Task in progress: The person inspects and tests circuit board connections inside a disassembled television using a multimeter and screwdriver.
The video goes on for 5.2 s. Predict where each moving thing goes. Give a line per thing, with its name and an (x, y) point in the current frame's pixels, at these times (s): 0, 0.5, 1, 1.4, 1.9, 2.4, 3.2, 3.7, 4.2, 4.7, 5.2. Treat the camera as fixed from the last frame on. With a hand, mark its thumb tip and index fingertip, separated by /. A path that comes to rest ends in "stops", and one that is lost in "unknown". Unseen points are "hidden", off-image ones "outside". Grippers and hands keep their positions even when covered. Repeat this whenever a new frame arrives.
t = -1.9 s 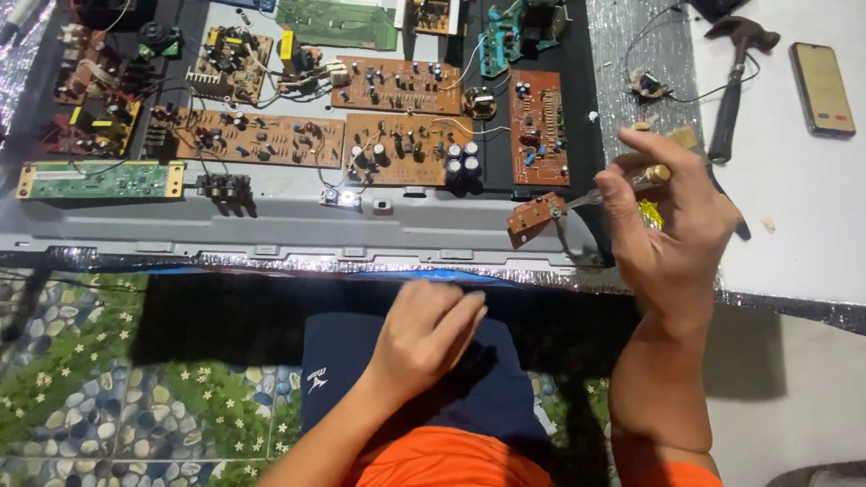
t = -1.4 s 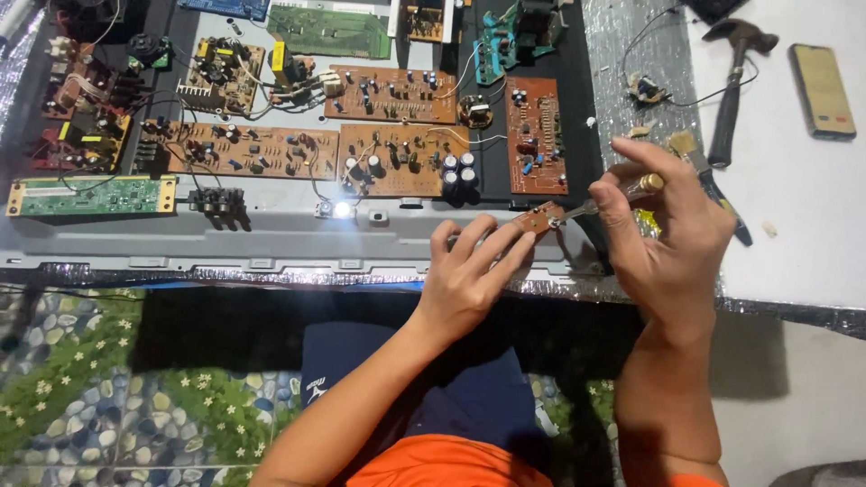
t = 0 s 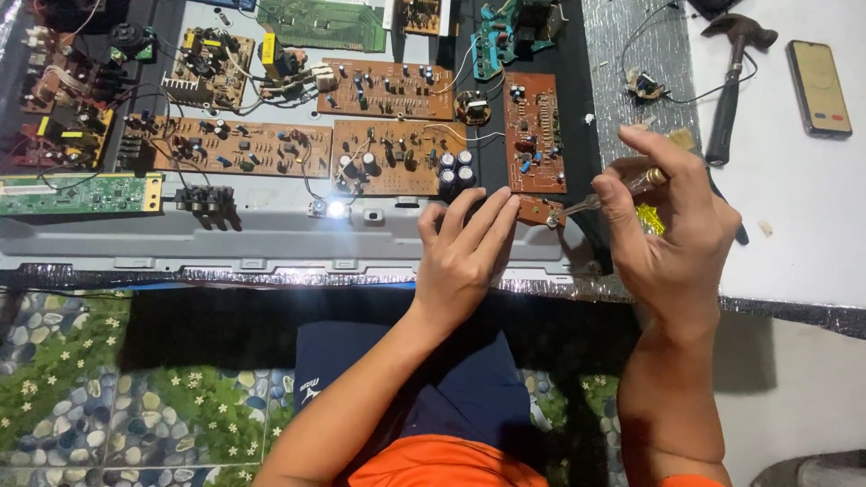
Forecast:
clear-handled tester screwdriver: (613, 192) (609, 199) (604, 201) (600, 201) (597, 197) (607, 198) (602, 192) (604, 190) (612, 191) (611, 188) (688, 176)
small brown circuit board: (536, 211) (535, 213) (534, 213) (533, 211) (531, 210) (529, 210) (523, 208) (520, 208) (520, 208) (518, 211) (477, 224)
left hand: (506, 223)/(511, 194) (506, 222)/(510, 193) (510, 220)/(509, 191) (510, 219)/(506, 191) (508, 218)/(503, 189) (508, 218)/(503, 190) (504, 215)/(496, 188) (501, 217)/(495, 187) (500, 217)/(494, 188) (499, 221)/(491, 193) (466, 279)/(470, 251)
right hand: (593, 177)/(629, 130) (604, 181)/(635, 138) (611, 182)/(640, 140) (603, 185)/(624, 144) (596, 181)/(612, 140) (593, 201)/(616, 181) (579, 196)/(620, 186) (580, 192)/(620, 189) (592, 198)/(614, 183) (585, 182)/(624, 184) (674, 130)/(683, 158)

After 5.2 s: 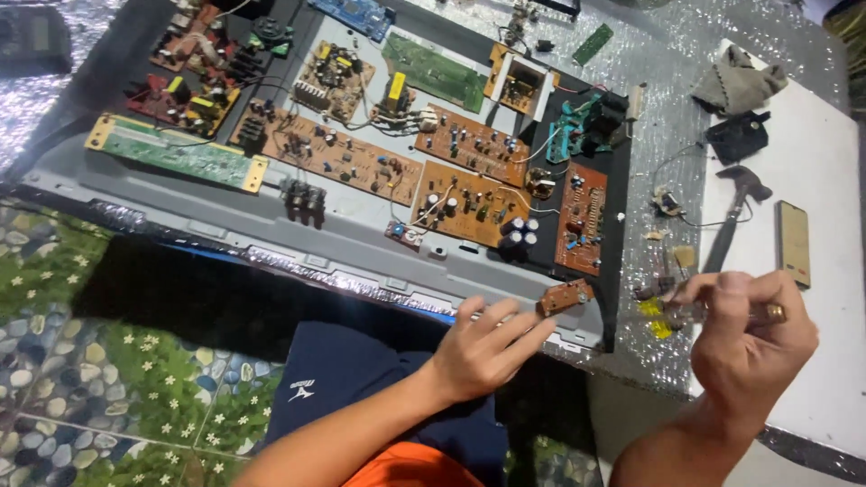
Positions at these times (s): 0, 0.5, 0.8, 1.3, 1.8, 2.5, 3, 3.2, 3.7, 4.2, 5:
clear-handled tester screwdriver: (731, 313) (600, 310) (595, 307) (591, 305) (555, 257) (536, 249) (534, 249) (533, 249) (534, 250) (534, 248) (541, 251)
small brown circuit board: (564, 298) (552, 293) (550, 288) (547, 292) hidden hidden hidden hidden hidden hidden hidden
left hand: (531, 335)/(548, 316) (402, 351)/(415, 331) (364, 342)/(375, 325) (337, 331)/(340, 326) (335, 326)/(336, 334) (335, 329)/(336, 337) stops
right hand: (729, 277)/(730, 299) (566, 303)/(579, 277) (562, 298)/(576, 281) (557, 304)/(570, 275) (521, 259)/(539, 217) (508, 255)/(518, 222) (506, 256)/(513, 221) (504, 255)/(511, 219) (500, 256)/(509, 223) (499, 252)/(509, 222) (502, 261)/(520, 216)

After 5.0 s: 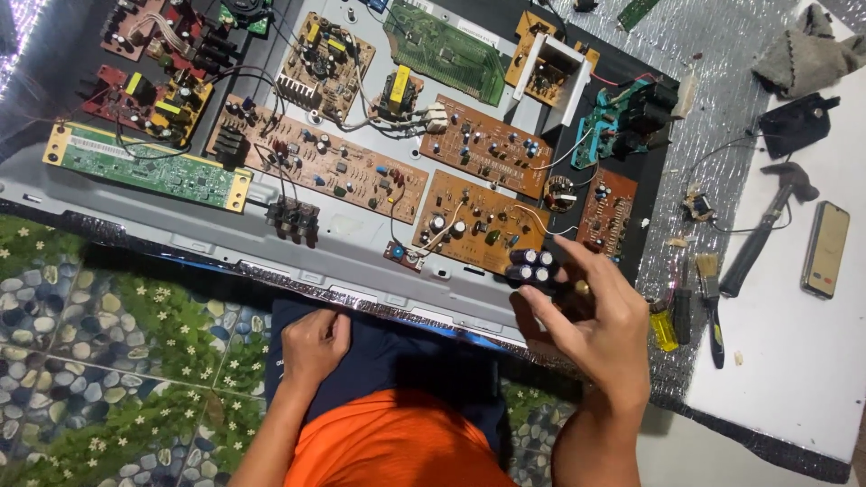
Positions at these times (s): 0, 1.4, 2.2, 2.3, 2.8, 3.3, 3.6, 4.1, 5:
clear-handled tester screwdriver: (579, 288) (437, 292) (433, 290) (433, 290) (432, 292) (429, 293) (430, 293) (439, 312) (710, 330)
right hand: (528, 287)/(560, 238) (413, 269)/(411, 260) (411, 273)/(410, 261) (412, 273)/(407, 260) (411, 271)/(403, 260) (407, 266)/(397, 259) (405, 270)/(398, 259) (409, 294)/(419, 259) (685, 349)/(710, 303)

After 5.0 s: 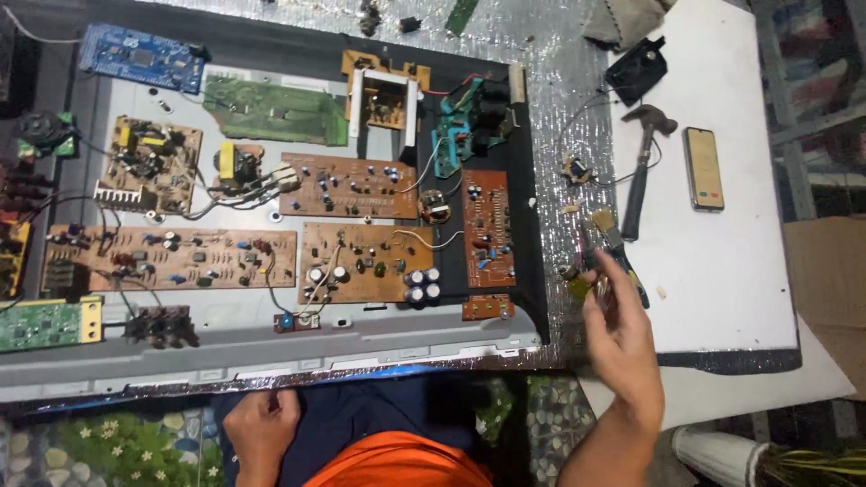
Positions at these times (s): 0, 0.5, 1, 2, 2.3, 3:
clear-handled tester screwdriver: (599, 281) (640, 264) (643, 242) (634, 257) (623, 257) (633, 255)
right hand: (586, 308)/(591, 257) (631, 276)/(646, 240) (636, 250)/(647, 215) (623, 265)/(639, 242) (614, 263)/(630, 243) (624, 260)/(640, 240)

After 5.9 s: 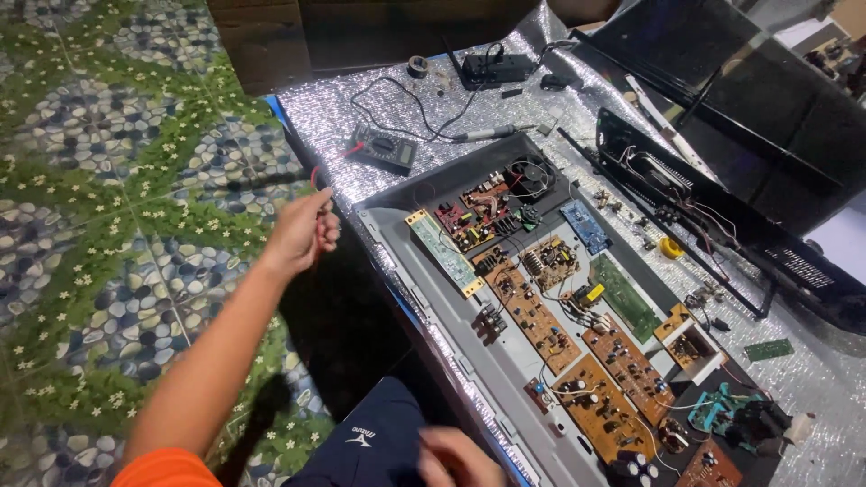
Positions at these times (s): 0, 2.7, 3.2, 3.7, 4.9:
red multimeter probe with lead: (322, 203) hidden hidden (333, 366) (526, 435)
right hand: (404, 456)/(408, 419) (435, 131)/(437, 132) (436, 136)/(436, 132) (381, 239)/(382, 220) (532, 478)/(531, 474)

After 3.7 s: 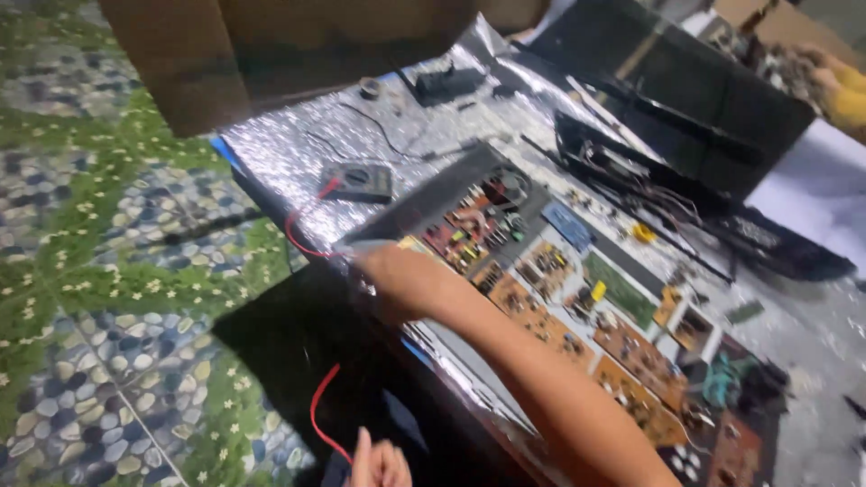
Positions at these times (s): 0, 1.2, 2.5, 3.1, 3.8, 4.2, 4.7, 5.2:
red multimeter probe with lead: (332, 440) (569, 463) outside (515, 483) (577, 467) outside (643, 433) (650, 315)
black multimeter probe with lead: hidden (584, 471) (564, 475) outside (541, 485) (533, 431) (554, 409) (526, 411)
left hand: (360, 438)/(380, 480) (574, 455)/(567, 469) (549, 471)/outside (542, 466)/(546, 474) (523, 480)/(513, 436) (519, 435)/(531, 427) (533, 395)/(550, 422) (507, 392)/(528, 421)
right hand: (361, 299)/(358, 279) outside outside/(573, 458) outside (581, 480)/(579, 459) (596, 482)/(613, 465) (621, 432)/(616, 417) (648, 303)/(630, 301)

